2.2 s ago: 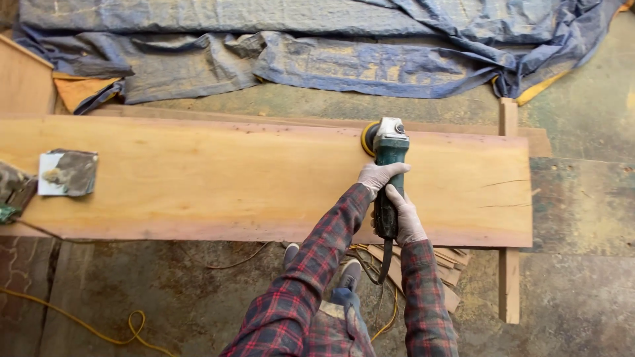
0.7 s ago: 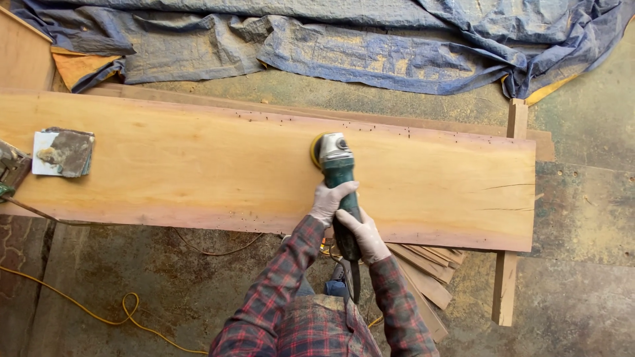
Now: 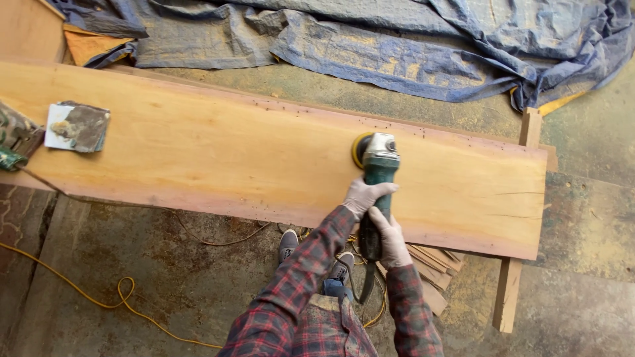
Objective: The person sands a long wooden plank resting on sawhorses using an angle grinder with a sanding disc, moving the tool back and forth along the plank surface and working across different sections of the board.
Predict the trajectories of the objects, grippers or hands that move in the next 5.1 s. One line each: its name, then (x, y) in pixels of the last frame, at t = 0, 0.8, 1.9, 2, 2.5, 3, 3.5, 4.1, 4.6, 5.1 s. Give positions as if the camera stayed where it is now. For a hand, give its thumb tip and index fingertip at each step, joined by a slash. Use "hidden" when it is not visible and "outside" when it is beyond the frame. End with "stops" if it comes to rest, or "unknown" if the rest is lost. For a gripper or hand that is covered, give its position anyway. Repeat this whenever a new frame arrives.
green angle grinder with sanding disc: (377, 191) (383, 196) (370, 197) (347, 197) (389, 211) (344, 215) (361, 169) (308, 208) (367, 197) (357, 185)
left hand: (394, 187)/(387, 183) (398, 192)/(391, 187) (386, 193)/(379, 187) (360, 192)/(355, 188) (405, 208)/(399, 200) (359, 211)/(354, 206) (375, 160)/(369, 160) (319, 202)/(315, 201) (383, 194)/(379, 187) (371, 180)/(368, 181)
right hand: (376, 210)/(370, 209) (379, 215)/(372, 215) (372, 217)/(365, 214) (347, 220)/(345, 219) (387, 235)/(381, 233) (347, 239)/(344, 236) (364, 189)/(359, 197) (313, 234)/(312, 230) (363, 218)/(357, 220) (356, 204)/(350, 207)

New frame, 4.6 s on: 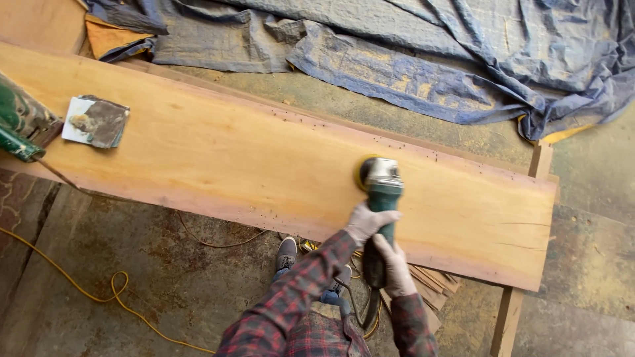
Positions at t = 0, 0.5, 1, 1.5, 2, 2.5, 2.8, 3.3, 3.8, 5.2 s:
green angle grinder with sanding disc: (380, 215) (371, 202) (439, 216) (429, 216) (398, 216) (460, 234) (423, 214) (419, 212) (379, 189) (344, 176)
left hand: (397, 214)/(391, 207) (385, 199)/(381, 200) (455, 215)/(442, 212) (446, 217)/(433, 215) (410, 212)/(403, 210) (483, 239)/(462, 230) (441, 214)/(427, 212) (436, 210)/(424, 209) (392, 183)/(384, 185) (355, 167)/(350, 170)
right hand: (375, 237)/(368, 237) (369, 222)/(361, 223) (434, 235)/(421, 237) (426, 234)/(414, 237) (396, 237)/(387, 236) (456, 250)/(438, 251) (420, 232)/(408, 233) (416, 229)/(404, 233) (377, 205)/(370, 211) (343, 192)/(340, 201)

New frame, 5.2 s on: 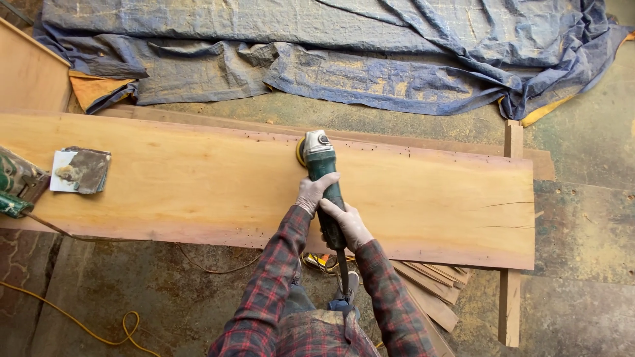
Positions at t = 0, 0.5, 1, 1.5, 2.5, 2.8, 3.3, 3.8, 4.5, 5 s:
green angle grinder with sanding disc: (325, 184) (418, 199) (375, 192) (384, 196) (325, 205) (350, 207) (470, 222) (420, 217) (413, 221) (481, 222)
left hand: (335, 175)/(332, 178) (435, 197)/(421, 196) (389, 186)/(380, 192) (395, 190)/(392, 193) (333, 199)/(334, 201) (356, 200)/(355, 200) (486, 222)/(475, 220) (435, 216)/(425, 215) (424, 218)/(415, 220) (503, 226)/(481, 222)
right hand: (325, 202)/(324, 210) (415, 215)/(403, 220) (374, 208)/(367, 213) (386, 212)/(376, 218) (326, 221)/(321, 225) (350, 225)/(342, 227) (469, 234)/(451, 231) (420, 234)/(408, 234) (414, 241)/(401, 242) (483, 237)/(464, 239)

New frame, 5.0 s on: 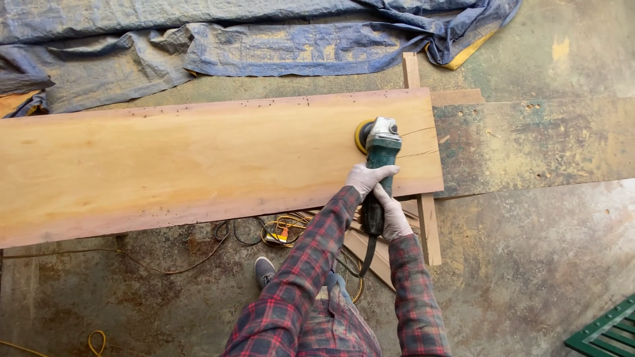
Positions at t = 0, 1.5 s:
green angle grinder with sanding disc: (378, 171) (320, 132)
left hand: (395, 169)/(383, 171) (332, 124)/(328, 134)
right hand: (379, 185)/(368, 191) (322, 142)/(319, 162)

